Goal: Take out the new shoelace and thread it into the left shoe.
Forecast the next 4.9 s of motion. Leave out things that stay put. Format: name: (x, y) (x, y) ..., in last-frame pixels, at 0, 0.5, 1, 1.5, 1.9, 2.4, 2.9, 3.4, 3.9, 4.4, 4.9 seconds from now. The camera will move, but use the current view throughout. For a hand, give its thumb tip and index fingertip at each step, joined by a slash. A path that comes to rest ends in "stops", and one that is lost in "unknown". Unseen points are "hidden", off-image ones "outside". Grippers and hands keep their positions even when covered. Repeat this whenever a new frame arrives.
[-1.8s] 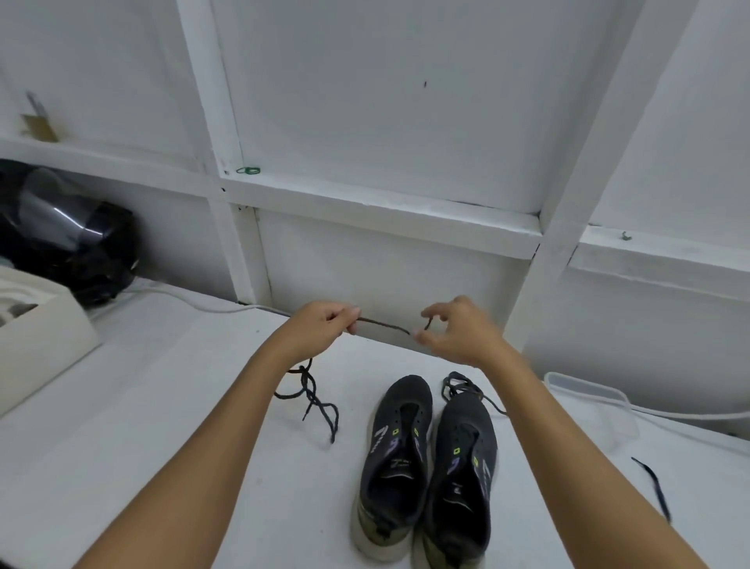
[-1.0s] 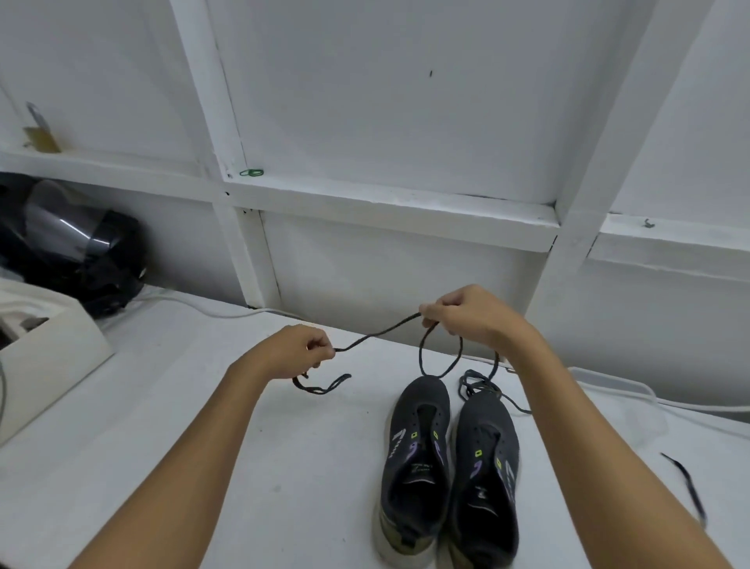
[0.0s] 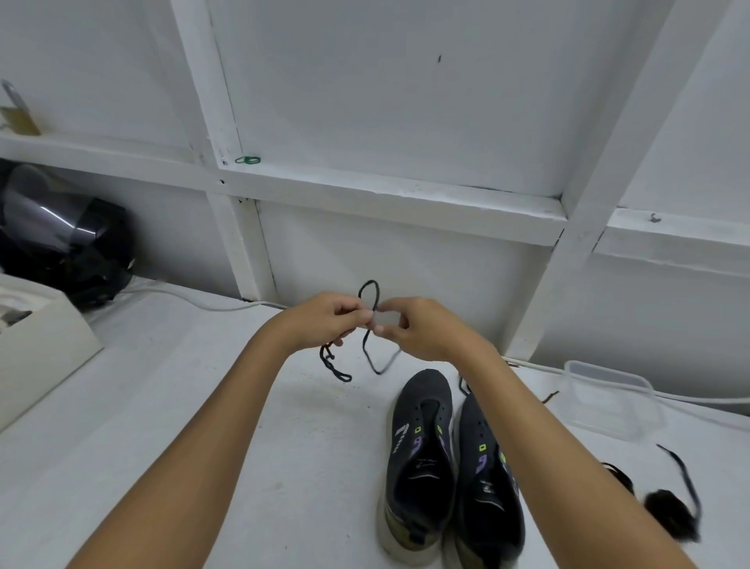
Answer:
black shoelace: (370, 311) (377, 307) (347, 347) (361, 326) (353, 355) (352, 338) (345, 338) (344, 340) (348, 342) (351, 352) (347, 354)
dark gray sneaker: (417, 462) (417, 462) (417, 462) (417, 462) (417, 462) (417, 463) (379, 465) (364, 465) stops
left hand: (370, 310)/(373, 331) (341, 319)/(338, 340) (347, 334)/(348, 346) (299, 370)/(297, 385) (292, 377)/(288, 359) (326, 368)/(333, 372) (338, 385)/(346, 384) (348, 378)/(350, 378) (348, 376)/(349, 377) (343, 400)/(340, 393) (346, 406)/(346, 400)
right hand: (373, 326)/(376, 300) (420, 294)/(421, 305) (356, 332)/(350, 333) (414, 303)/(405, 313) (399, 349)/(386, 336) (419, 375)/(439, 370) (383, 375)/(393, 375) (356, 381)/(350, 363) (382, 360)/(376, 355) (377, 403)/(365, 406) (358, 417)/(358, 407)

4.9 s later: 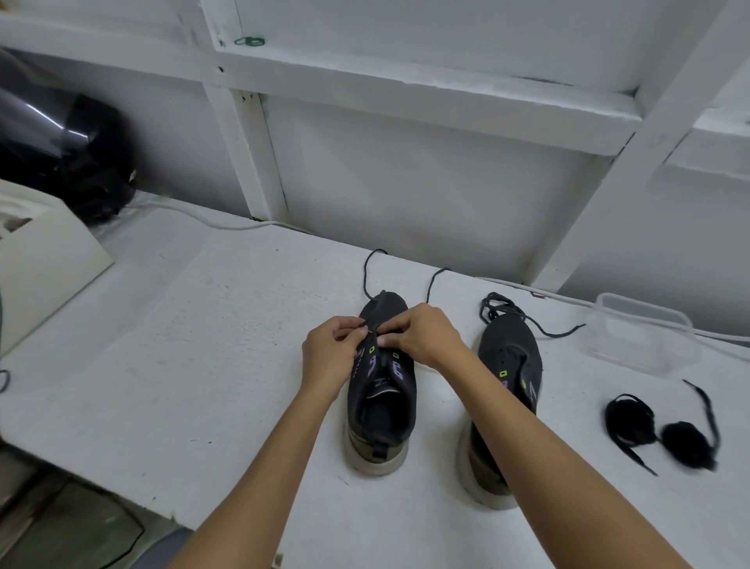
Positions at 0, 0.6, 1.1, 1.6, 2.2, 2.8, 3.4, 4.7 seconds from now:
black shoelace: (366, 275) (365, 274) (365, 273) (363, 269) (364, 269) (360, 280) (360, 279) (398, 288)
left hand: (363, 328)/(363, 321) (362, 329)/(365, 322) (364, 327)/(363, 325) (390, 348)/(376, 333) (361, 340)/(371, 339) (360, 342)/(373, 339) (358, 347)/(365, 351) (375, 303)/(384, 310)
right hand: (375, 339)/(376, 329) (378, 337)/(374, 330) (373, 331)/(375, 331) (395, 333)/(397, 324) (395, 333)/(381, 334) (390, 338)/(382, 334) (390, 329)/(386, 326) (438, 337)/(423, 342)

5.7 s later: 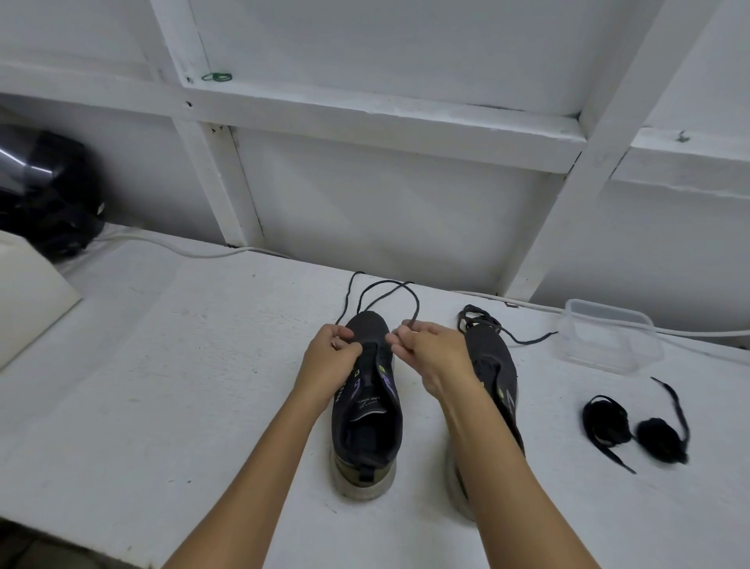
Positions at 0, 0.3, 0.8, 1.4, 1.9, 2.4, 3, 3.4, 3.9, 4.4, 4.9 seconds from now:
black shoelace: (384, 289) (383, 290) (381, 293) (376, 299) (367, 294) (365, 297) (363, 297) (363, 296) (378, 268) (409, 344) (387, 289)
left hand: (356, 349)/(356, 338) (373, 353)/(377, 346) (374, 351)/(379, 346) (368, 351)/(372, 351) (353, 323)/(359, 331) (356, 321)/(358, 314) (364, 323)/(364, 317) (397, 349)/(337, 332) (386, 370)/(320, 335) (391, 371)/(331, 342) (390, 370)/(333, 343)
right hand: (399, 333)/(402, 329) (393, 343)/(394, 340) (389, 341)/(386, 340) (379, 357)/(380, 344) (375, 351)/(393, 331) (371, 322)/(366, 324) (370, 319)/(364, 313) (371, 309)/(364, 318) (384, 216)/(378, 223) (366, 320)/(366, 322) (371, 334)/(383, 334)

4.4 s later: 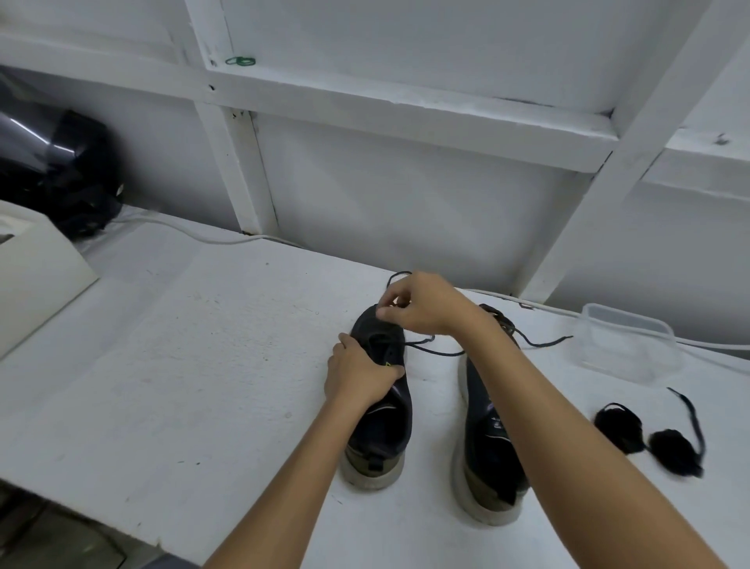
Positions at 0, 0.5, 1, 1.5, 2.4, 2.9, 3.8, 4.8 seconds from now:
black shoelace: (422, 340) (402, 284) (421, 337) (408, 265) (419, 313) (417, 312) (401, 306) (401, 291)
left hand: (402, 366)/(342, 334) (401, 365)/(344, 335) (400, 367)/(355, 348) (400, 367)/(356, 343) (370, 309)/(350, 328) (364, 316)/(364, 312) (354, 315)/(353, 315) (404, 363)/(374, 346)
right hand: (380, 313)/(380, 315) (383, 328)/(396, 329) (389, 312)/(393, 324) (418, 216)/(409, 229) (413, 335)/(422, 337) (410, 329)/(409, 324) (415, 305)/(419, 314) (400, 270)/(396, 273)

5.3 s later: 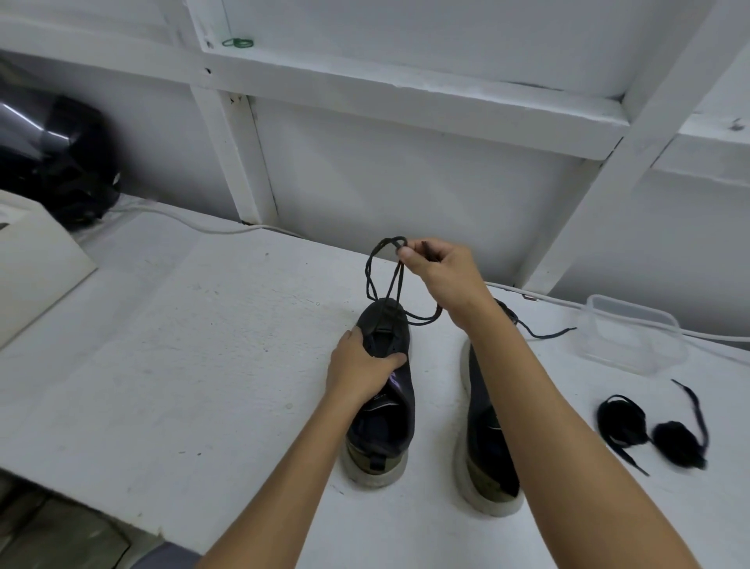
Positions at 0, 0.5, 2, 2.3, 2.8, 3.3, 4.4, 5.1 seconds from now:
black shoelace: (390, 273) (406, 295) (431, 305) (432, 311) (396, 295) (371, 295) (385, 291) (406, 297)
left hand: (405, 353)/(376, 332) (379, 323)/(379, 322) (360, 281)/(359, 286) (352, 269)/(353, 271) (360, 274)/(354, 287) (363, 273)/(355, 300) (337, 315)/(353, 322) (362, 346)/(362, 340)
right hand: (400, 250)/(397, 256) (423, 262)/(421, 267) (490, 231)/(473, 236) (470, 300)/(477, 326) (404, 275)/(399, 285) (384, 281)/(375, 288) (403, 281)/(393, 289) (390, 351)/(376, 349)

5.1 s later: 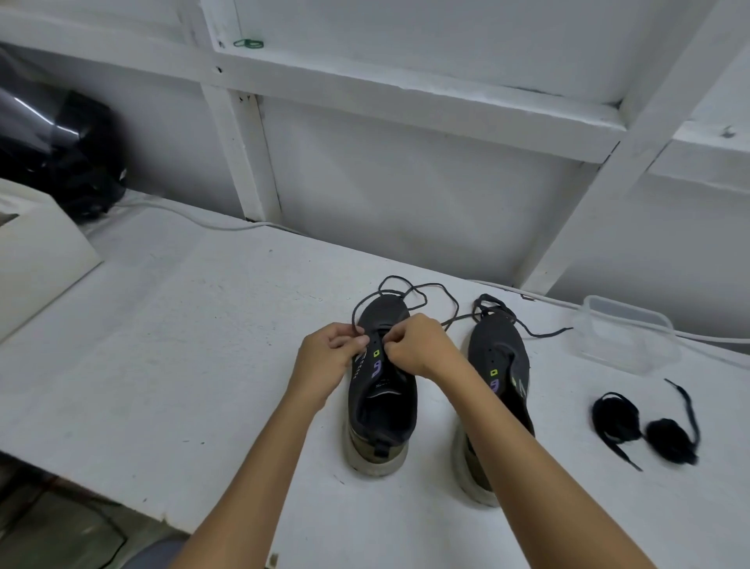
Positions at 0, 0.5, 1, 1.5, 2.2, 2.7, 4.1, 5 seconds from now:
black shoelace: (408, 293) (407, 293) (410, 294) (418, 299) (429, 299) (418, 291) (409, 298) (427, 304)
left hand: (365, 340)/(364, 334) (362, 334)/(363, 329) (367, 336)/(367, 334) (382, 350)/(371, 333) (381, 361)/(384, 333) (389, 285)/(392, 287) (397, 357)/(388, 354) (397, 359)/(375, 342)
right hand: (392, 345)/(378, 344) (377, 342)/(374, 334) (382, 340)/(375, 339) (433, 289)/(429, 298) (410, 336)/(413, 346) (410, 340)/(410, 349) (414, 351)/(425, 357) (431, 281)/(432, 294)

